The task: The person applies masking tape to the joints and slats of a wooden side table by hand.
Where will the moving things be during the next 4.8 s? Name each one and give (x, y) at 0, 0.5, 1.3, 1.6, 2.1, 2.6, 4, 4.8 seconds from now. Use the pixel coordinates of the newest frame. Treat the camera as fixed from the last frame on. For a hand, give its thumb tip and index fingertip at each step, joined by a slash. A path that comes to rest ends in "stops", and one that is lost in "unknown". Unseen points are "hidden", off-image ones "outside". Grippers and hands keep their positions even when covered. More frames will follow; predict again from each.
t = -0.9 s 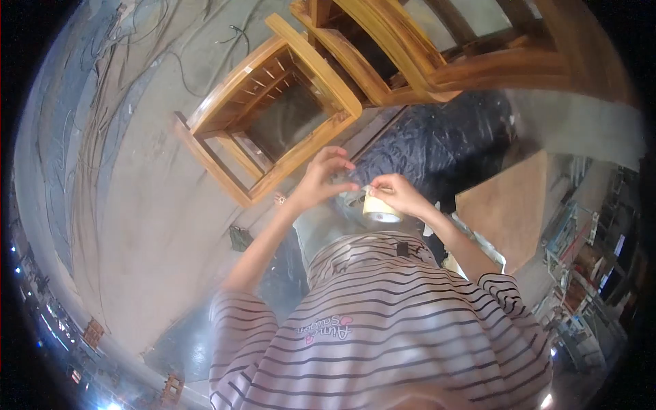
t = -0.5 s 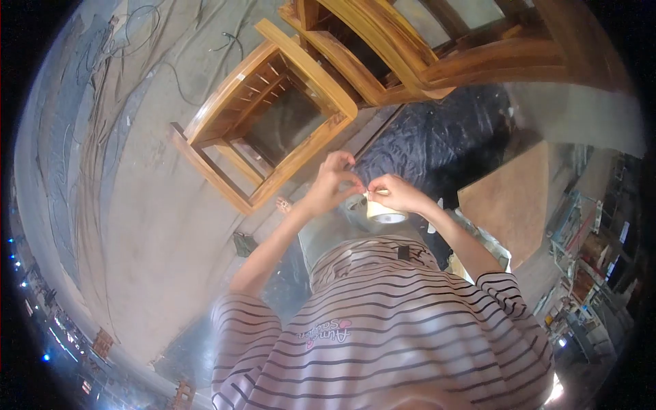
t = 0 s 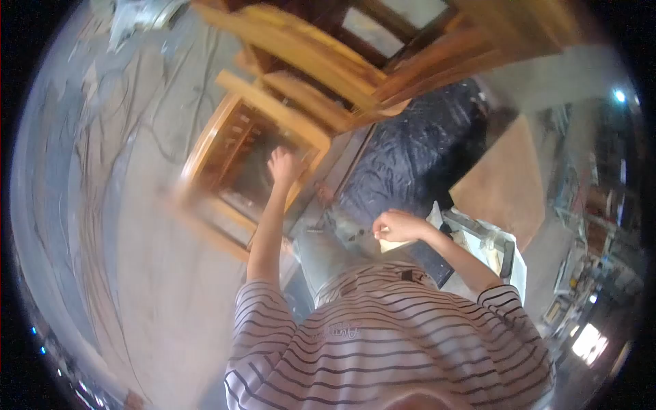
roll of masking tape: (395, 244) (232, 229) hidden hidden (437, 348) (406, 346) hidden hidden
slatted wooden side table: hidden (393, 357) (393, 357) (393, 357) (393, 357) (393, 357) (358, 363) (307, 357)
left hand: (307, 160)/(294, 160) (301, 172)/(292, 157) (352, 333)/(358, 320) (426, 327)/(430, 316) (486, 338)/(493, 337) (439, 304)/(435, 293) (397, 359)/(391, 349) (311, 382)/(313, 374)
right hand: (376, 238)/(376, 234) (270, 213)/(279, 207) (181, 389)/(180, 375) (485, 404)/(490, 395) (448, 345)/(445, 344) (404, 350)/(401, 351) (339, 381)/(337, 372) (277, 328)/(281, 322)

